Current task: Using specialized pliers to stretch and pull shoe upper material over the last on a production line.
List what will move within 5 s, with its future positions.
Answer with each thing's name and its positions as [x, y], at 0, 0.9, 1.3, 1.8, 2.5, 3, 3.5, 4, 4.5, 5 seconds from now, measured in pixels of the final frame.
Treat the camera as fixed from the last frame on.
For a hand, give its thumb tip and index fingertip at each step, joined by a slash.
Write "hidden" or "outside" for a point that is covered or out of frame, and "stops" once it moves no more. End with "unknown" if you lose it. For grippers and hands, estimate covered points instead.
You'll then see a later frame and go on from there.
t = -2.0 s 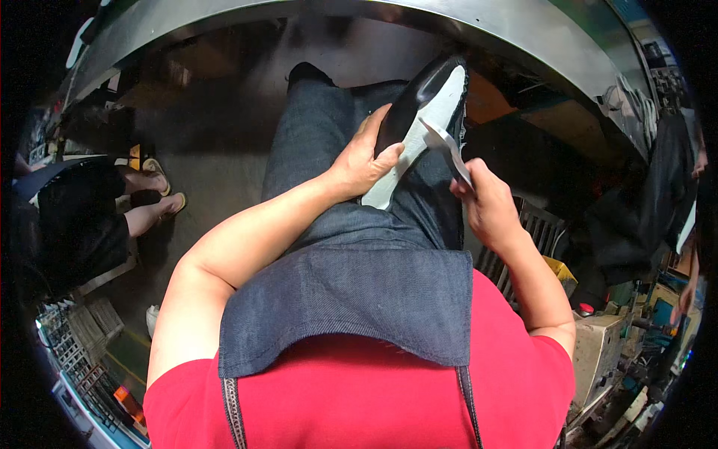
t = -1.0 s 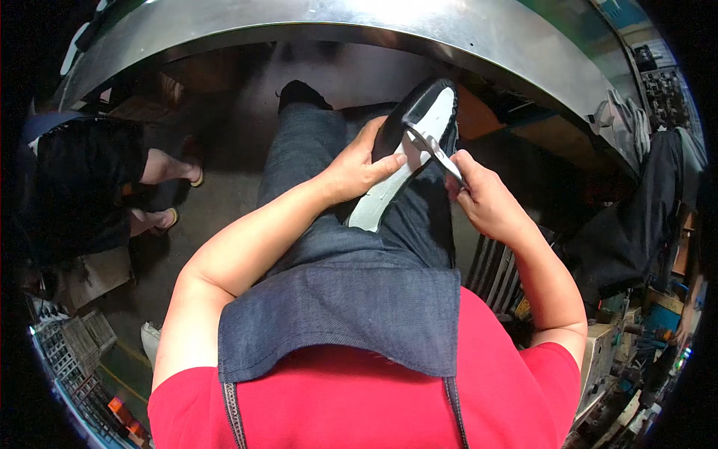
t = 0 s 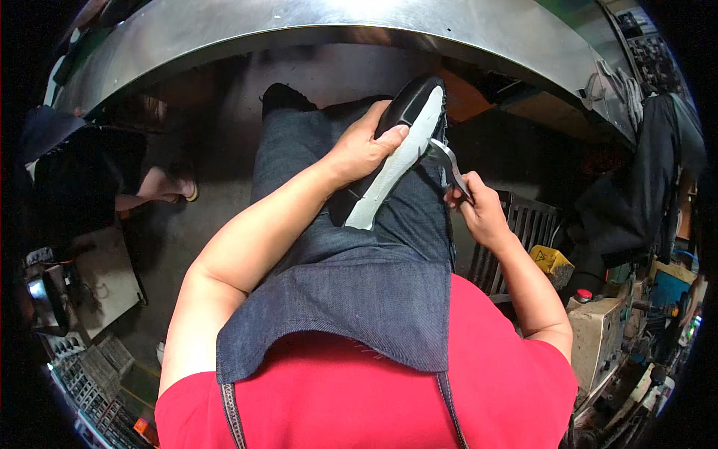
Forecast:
metal lasting pliers: [452, 168] [434, 130] [403, 148] [413, 150] [442, 178] [483, 204] [415, 156] [389, 155] [452, 121] [375, 91]
black shoe on a last with white insole: [395, 152] [391, 149] [388, 144] [387, 143] [384, 132] [496, 86] outside stops
black shoe on a last with white insole: hidden hidden hidden hidden hidden outside outside outside hidden [364, 194]
left hand: [407, 129]/[399, 107] [404, 148]/[393, 106] [382, 176]/[367, 118] [378, 176]/[364, 121] [382, 180]/[369, 121] [508, 126]/[505, 66] outside outside unknown
right hand: [464, 199]/[458, 193] [438, 162]/[438, 157] [424, 172]/[425, 168] [424, 177]/[425, 171] [446, 210]/[444, 210] [470, 218]/[464, 222] [421, 192]/[419, 176] [404, 186]/[403, 167] [421, 164]/[440, 154] [350, 175]/[378, 124]

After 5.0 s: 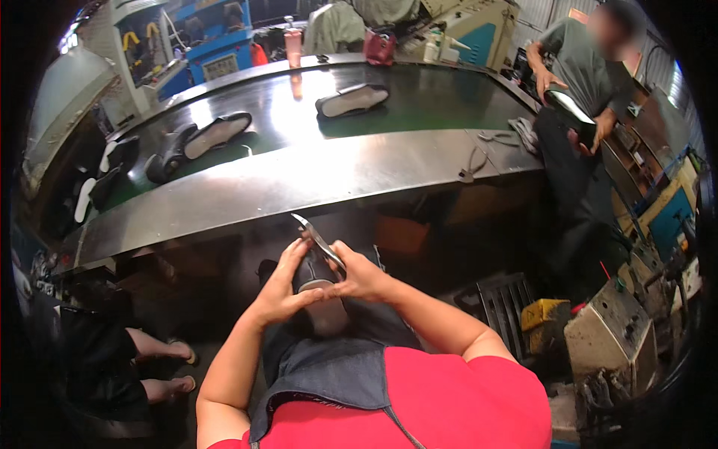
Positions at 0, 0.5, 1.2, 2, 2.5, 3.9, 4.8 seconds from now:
metal lasting pliers: [322, 244] [331, 246] [352, 266] [349, 262] [342, 265] [348, 249] [349, 266]
black shoe on a last with white insole: [321, 294] [313, 277] [314, 277] [314, 278] [313, 280] [325, 284] [338, 282]
left hand: [322, 294]/[311, 243] [330, 287]/[321, 257] [325, 253]/[314, 229] [319, 249]/[313, 228] [318, 256]/[314, 233] [331, 281]/[316, 261] [334, 279]/[321, 270]
right hand: [320, 298]/[331, 264] [333, 288]/[332, 261] [369, 301]/[354, 286] [363, 289]/[353, 282] [353, 283]/[348, 277] [362, 272]/[356, 269] [369, 272]/[369, 264]

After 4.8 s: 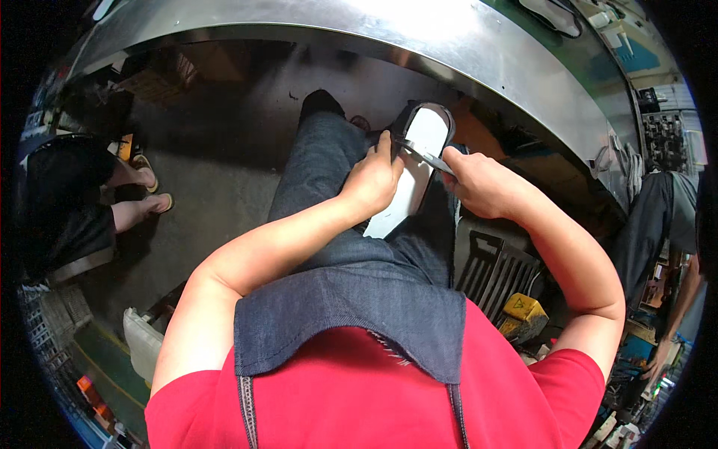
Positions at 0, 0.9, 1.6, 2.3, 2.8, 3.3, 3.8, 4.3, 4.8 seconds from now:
metal lasting pliers: [429, 158] [442, 172] [448, 148] [432, 190] [423, 195] [428, 202] [426, 187] [416, 199] [428, 213]
left hand: [398, 158]/[384, 137] [413, 150]/[395, 123] [414, 158]/[403, 126] [393, 205]/[378, 142] [393, 204]/[374, 142] [398, 167]/[381, 145] [389, 217]/[376, 145] [381, 221]/[378, 148] [382, 213]/[377, 149]
right hand: [449, 183]/[453, 172] [459, 201]/[457, 190] [450, 175]/[450, 171] [450, 229]/[438, 212] [448, 221]/[447, 213] [449, 230]/[447, 222] [440, 217]/[438, 210] [444, 220]/[441, 212] [450, 248]/[444, 238]

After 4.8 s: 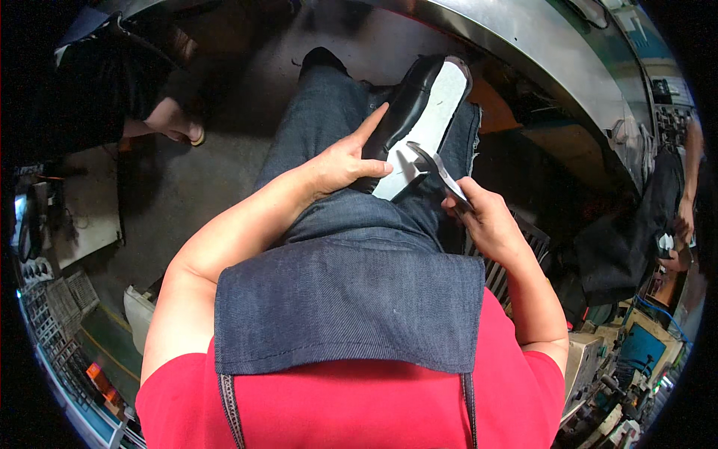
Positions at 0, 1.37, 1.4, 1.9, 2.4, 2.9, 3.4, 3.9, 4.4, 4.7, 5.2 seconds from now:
metal lasting pliers: [441, 174] [489, 188] [487, 188] [459, 190] [442, 171] [441, 163] [429, 157] [423, 160] [444, 131] [496, 106] [474, 113]
black shoe on a last with white insole: [417, 126] [437, 124] [438, 124] [436, 122] [434, 126] [408, 119] [399, 118] [397, 120] [400, 116] [407, 112] [407, 112]
left hand: [391, 171]/[386, 107] [400, 186]/[400, 107] [400, 186]/[400, 108] [399, 183]/[403, 110] [402, 176]/[394, 117] [381, 142]/[371, 118] [370, 134]/[363, 118] [357, 129]/[357, 126] [371, 135]/[356, 129] [405, 140]/[418, 149] [421, 156]/[427, 159]
right hand: [463, 212]/[458, 201] [477, 211]/[474, 210] [475, 213]/[472, 211] [464, 224]/[458, 218] [461, 198]/[461, 189] [457, 201]/[450, 187] [447, 194]/[439, 185] [449, 197]/[444, 185] [445, 184]/[445, 171] [469, 125]/[485, 125] [455, 127]/[462, 107]

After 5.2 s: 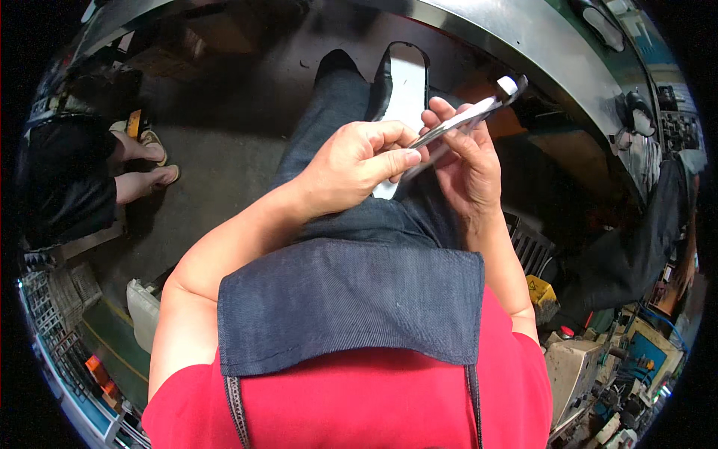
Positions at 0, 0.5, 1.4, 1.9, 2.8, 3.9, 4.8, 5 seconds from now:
metal lasting pliers: [471, 114] [494, 163] [429, 184] [422, 182] [433, 149] [432, 169] [442, 138] [445, 95]
left hand: [417, 157]/[424, 160] [396, 112]/[405, 109] [383, 170]/[365, 143] [393, 162]/[368, 135] [398, 166]/[371, 108] [394, 165]/[374, 101] [375, 140]/[371, 137] [397, 122]/[391, 125]
right hand: [452, 128]/[459, 109] [502, 160]/[488, 139] [433, 217]/[412, 187] [428, 209]/[425, 163] [453, 171]/[453, 165] [432, 186]/[425, 165] [482, 154]/[506, 144] [433, 162]/[459, 118]

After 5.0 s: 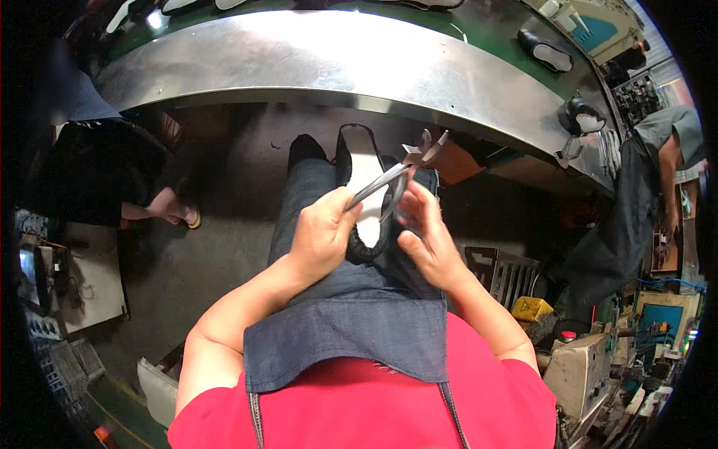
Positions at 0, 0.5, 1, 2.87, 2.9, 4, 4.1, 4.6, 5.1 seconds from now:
metal lasting pliers: [395, 174] [430, 198] [431, 241] [406, 226] [406, 226] [409, 227] [408, 227] [411, 231] [419, 220]
black shoe on a last with white insole: [362, 191] [362, 191] [368, 201] [381, 189] [381, 189] [382, 189] [381, 189] [380, 192] [386, 193]
left hand: [359, 207]/[355, 209] [341, 156]/[333, 149] [388, 137]/[379, 132] [374, 244]/[351, 182] [374, 244]/[352, 181] [374, 242]/[350, 178] [372, 241]/[350, 179] [377, 215]/[357, 178] [378, 218]/[357, 177]
right hand: [394, 235]/[411, 188] [418, 226]/[408, 215] [427, 284]/[422, 258] [432, 241]/[425, 243] [431, 241]/[424, 243] [433, 239]/[431, 235] [432, 232]/[429, 233] [435, 241]/[432, 237] [437, 255]/[430, 247]

